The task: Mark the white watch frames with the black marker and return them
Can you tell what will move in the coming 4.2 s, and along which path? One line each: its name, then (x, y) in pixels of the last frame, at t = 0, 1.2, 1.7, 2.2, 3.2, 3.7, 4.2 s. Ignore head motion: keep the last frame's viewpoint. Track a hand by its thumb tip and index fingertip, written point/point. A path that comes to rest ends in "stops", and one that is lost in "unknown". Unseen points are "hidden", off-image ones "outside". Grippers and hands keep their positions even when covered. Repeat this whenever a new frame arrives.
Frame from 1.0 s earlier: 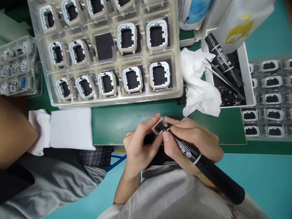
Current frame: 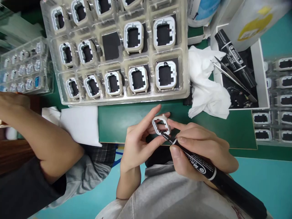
black marker: (215, 176) (208, 165) (210, 165) (212, 174) (213, 171) (220, 174) (222, 180)
left hand: (169, 136)/(161, 104) (168, 132)/(163, 108) (167, 131)/(166, 110) (175, 143)/(164, 114) (182, 143)/(166, 120) (181, 151)/(165, 117) (176, 143)/(166, 112)
right hand: (168, 143)/(171, 148) (168, 130)/(168, 134) (168, 129)/(170, 136) (168, 138)/(171, 145) (170, 136)/(172, 140) (175, 140)/(176, 144) (181, 147)/(183, 145)

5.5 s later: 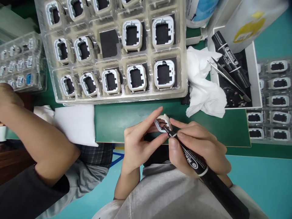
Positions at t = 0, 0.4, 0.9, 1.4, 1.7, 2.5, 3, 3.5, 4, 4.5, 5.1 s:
white watch frame: (163, 124) (157, 124) (158, 124) (161, 124) (161, 125) (161, 126) (160, 125) (156, 125) (157, 126) (158, 126) (161, 124)
black marker: hidden (210, 169) (201, 166) (204, 164) (204, 165) (204, 165) (202, 165) (206, 171) (208, 177) (208, 176) (205, 166)
left hand: (172, 138)/(162, 108) (174, 136)/(160, 111) (170, 134)/(161, 112) (163, 129)/(163, 115) (162, 130)/(164, 118) (161, 130)/(162, 118) (162, 130)/(163, 118) (170, 140)/(160, 112) (168, 142)/(161, 108) (165, 142)/(164, 110) (166, 132)/(160, 111)

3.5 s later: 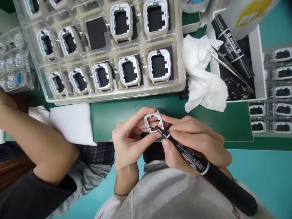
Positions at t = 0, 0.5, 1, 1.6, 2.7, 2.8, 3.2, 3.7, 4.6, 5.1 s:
white watch frame: (154, 122) (155, 123) (156, 123) (159, 120) (161, 121) (160, 121) (157, 121) (154, 124) stops
black marker: (206, 169) (208, 175) (210, 175) (206, 164) (207, 164) (206, 165) (210, 166) (213, 177) (218, 178) (223, 164)
left hand: (169, 136)/(157, 108) (166, 139)/(158, 103) (164, 139)/(162, 106) (164, 129)/(157, 107) (163, 128)/(161, 112) (163, 128)/(161, 112) (168, 134)/(156, 107) (164, 143)/(160, 106) (160, 142)/(161, 112) (168, 141)/(162, 108)
right hand: (160, 135)/(166, 146) (158, 142)/(166, 151) (154, 142)/(166, 151) (164, 127)/(167, 135) (163, 126)/(166, 135) (164, 126)/(167, 134) (165, 131)/(167, 140) (166, 138)/(169, 150) (159, 145)/(170, 153) (167, 141)/(178, 134)

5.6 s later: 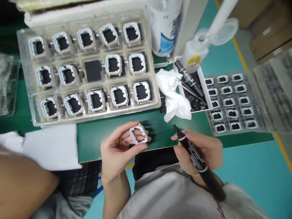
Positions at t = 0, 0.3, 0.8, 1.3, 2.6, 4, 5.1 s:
white watch frame: (138, 135) (130, 138) (122, 129) (129, 123) (128, 125) (120, 125) (110, 129)
black marker: (200, 164) (171, 144) (146, 141) (138, 135) stops
crumpled white tissue: (172, 96) (172, 96) (172, 96) (173, 92) (189, 69) (189, 77) (178, 89)
left hand: (150, 143)/(138, 123) (138, 144)/(126, 123) (132, 131)/(115, 117) (134, 124)/(124, 115) (131, 128)/(122, 120) (126, 127)/(113, 118) (117, 128)/(101, 123)
right hand: (175, 142)/(182, 131) (176, 133)/(162, 124) (153, 138)/(142, 128) (180, 111)/(175, 116) (208, 57)/(203, 40) (209, 70)/(207, 71) (199, 86)/(187, 89)

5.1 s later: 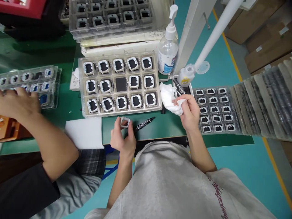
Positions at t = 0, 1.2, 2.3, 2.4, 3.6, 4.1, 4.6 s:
white watch frame: (125, 122) (160, 105) (165, 104) (165, 105) (154, 105) (150, 105) (147, 105)
left hand: (130, 122)/(119, 118) (168, 111)/(158, 96) (174, 115)/(167, 95) (173, 115)/(168, 96) (163, 110)/(156, 96) (157, 107)/(152, 98) (150, 104)/(150, 99)
right hand: (182, 99)/(177, 99) (176, 107)/(177, 105) (173, 107)/(173, 116) (173, 107)/(174, 116) (170, 108)/(167, 107) (169, 110)/(167, 112) (173, 110)/(168, 112)

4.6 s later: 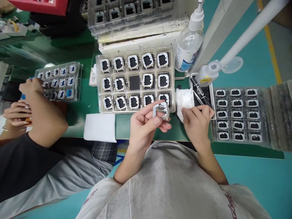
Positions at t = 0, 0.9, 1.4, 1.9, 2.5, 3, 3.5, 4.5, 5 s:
white watch frame: (161, 111) (168, 132) (168, 135) (165, 132) (165, 128) (163, 129) (129, 87) hidden hidden
black marker: hidden (148, 123) (148, 123) (148, 123) (148, 123) (148, 123) (151, 125) (193, 133) (197, 137)
crumpled white tissue: (185, 102) (189, 108) stops
left hand: (165, 113)/(164, 103) (171, 149)/(174, 116) (169, 151)/(175, 117) (177, 151)/(171, 111) (172, 138)/(165, 111) (171, 137)/(166, 112) (140, 95)/(133, 79) (151, 85)/(150, 76) (151, 85)/(157, 75)
right hand: (187, 112)/(181, 114) (176, 143)/(171, 119) (174, 146)/(170, 121) (178, 137)/(169, 120) (178, 130)/(170, 117) (176, 127)/(166, 117) (160, 131)/(150, 127) (182, 129)/(192, 129) (185, 132)/(194, 133)

